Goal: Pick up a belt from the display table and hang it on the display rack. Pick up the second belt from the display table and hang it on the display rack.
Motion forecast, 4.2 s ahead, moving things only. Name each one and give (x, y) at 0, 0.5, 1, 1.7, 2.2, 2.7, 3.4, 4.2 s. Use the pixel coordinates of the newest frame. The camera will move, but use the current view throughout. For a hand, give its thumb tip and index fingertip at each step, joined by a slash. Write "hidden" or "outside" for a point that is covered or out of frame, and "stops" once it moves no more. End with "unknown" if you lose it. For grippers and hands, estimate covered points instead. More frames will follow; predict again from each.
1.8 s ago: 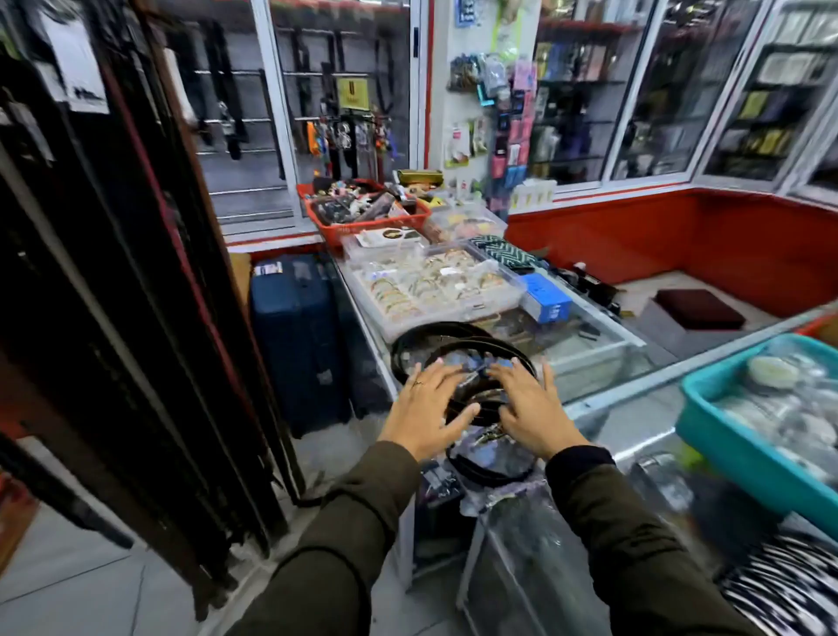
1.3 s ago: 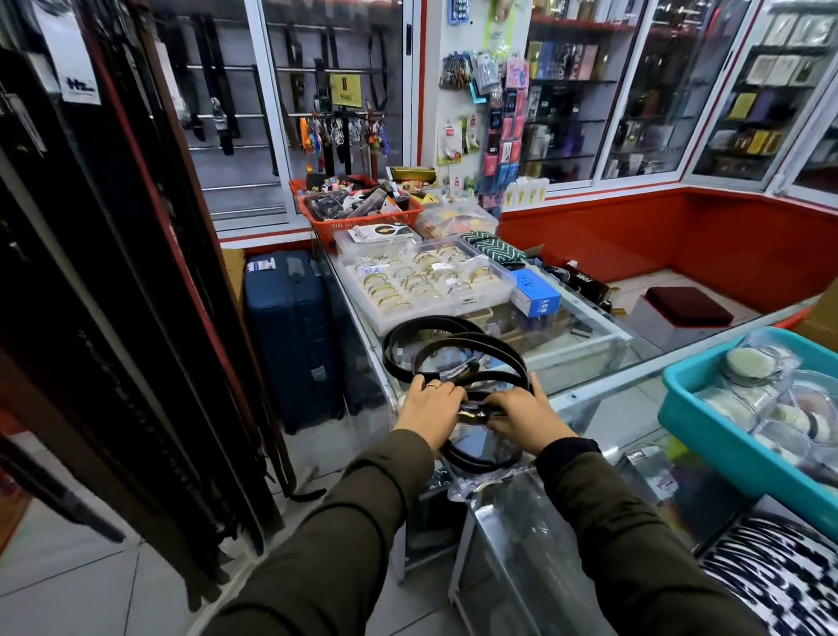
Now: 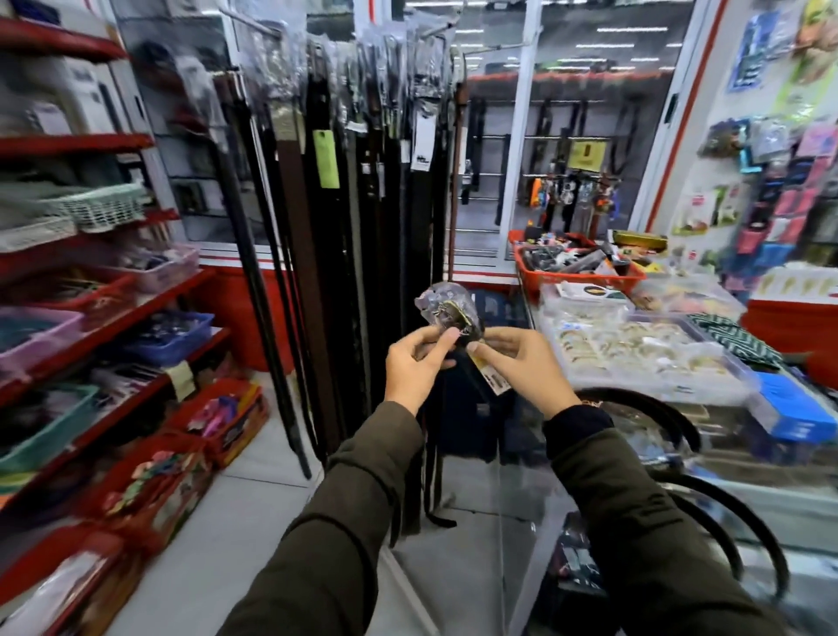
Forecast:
black belt with yellow barcode tag: (452, 374) (399, 394) (310, 284) (248, 225) (256, 233) (288, 293) stops
dark belt with yellow-white tag: (714, 531) (714, 531) (714, 531) (714, 531) (714, 531) (714, 531) (714, 531) (693, 537)
left hand: (451, 336)/(449, 334) (375, 259)/(372, 255) (296, 150)/(294, 139) (215, 50)/(216, 48) (235, 71)/(237, 72) (290, 160)/(286, 116) (517, 358)/(516, 316) (661, 592)/(662, 567)
right hand: (468, 347)/(477, 342) (397, 287)/(400, 281) (318, 160)/(320, 156) (244, 65)/(247, 63) (266, 92)/(265, 89) (343, 158)/(348, 118) (550, 348)/(563, 313) (705, 610)/(692, 590)

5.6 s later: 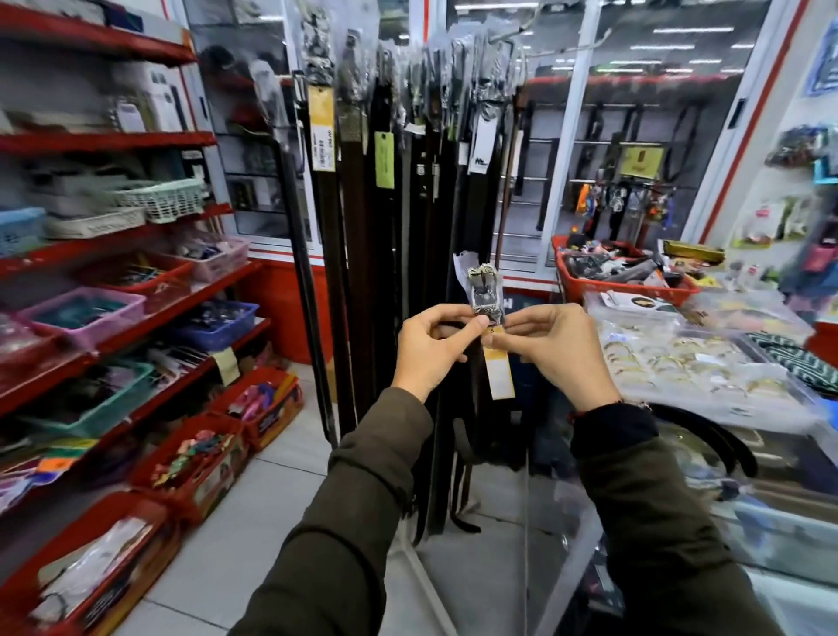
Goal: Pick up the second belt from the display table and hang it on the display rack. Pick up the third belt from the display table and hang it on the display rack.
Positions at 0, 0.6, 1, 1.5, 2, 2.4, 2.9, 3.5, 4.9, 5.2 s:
dark belt with yellow-white tag: (469, 420) (411, 336) (338, 271) (326, 262) (344, 217) stops
wide black belt with silver buckle: (700, 443) (700, 443) (700, 443) (700, 443) (700, 443) (700, 443) (700, 443) (681, 442) (522, 354) (503, 318)
left hand: (482, 320)/(478, 313) (384, 169)/(379, 163) (314, 64)/(306, 50) (296, 71)/(298, 75) (371, 138)/(362, 100) (483, 254)/(479, 223) (618, 391)/(616, 366) (676, 493)/(652, 468) (512, 248)/(509, 249) (496, 182)/(495, 175)
right hand: (483, 337)/(498, 328) (403, 185)/(406, 170) (335, 77)/(340, 66) (319, 83)/(323, 83) (404, 142)/(410, 111) (505, 252)/(518, 224) (671, 414)/(663, 374) (711, 493)/(695, 484) (533, 279)/(531, 272) (518, 205)/(520, 186)

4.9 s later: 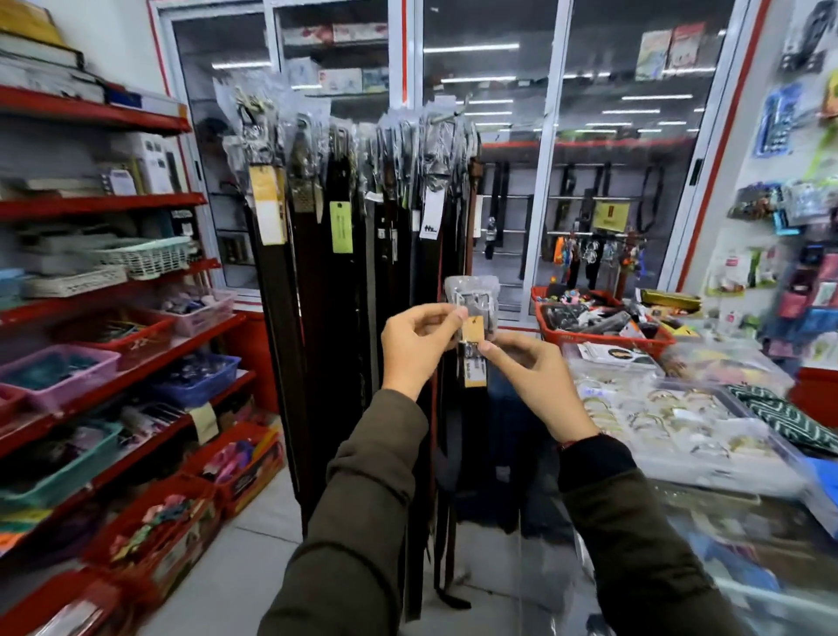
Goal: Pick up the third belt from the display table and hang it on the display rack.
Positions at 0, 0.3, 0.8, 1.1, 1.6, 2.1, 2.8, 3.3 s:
wide black belt with silver buckle: (471, 426) (448, 390) (457, 313) (464, 301) (444, 296) stops
left hand: (460, 314)/(458, 314) (437, 252)/(438, 245) (456, 157)/(451, 153) (457, 143)/(455, 144) (428, 165)/(428, 157) (442, 197)/(432, 149) (265, 189)/(237, 132) (279, 199)/(270, 152)
right hand: (481, 346)/(481, 338) (460, 274)/(462, 256) (476, 174)/(478, 166) (479, 156)/(479, 157) (487, 189)/(486, 168) (443, 210)/(456, 157) (311, 216)/(323, 158) (289, 221)/(290, 170)

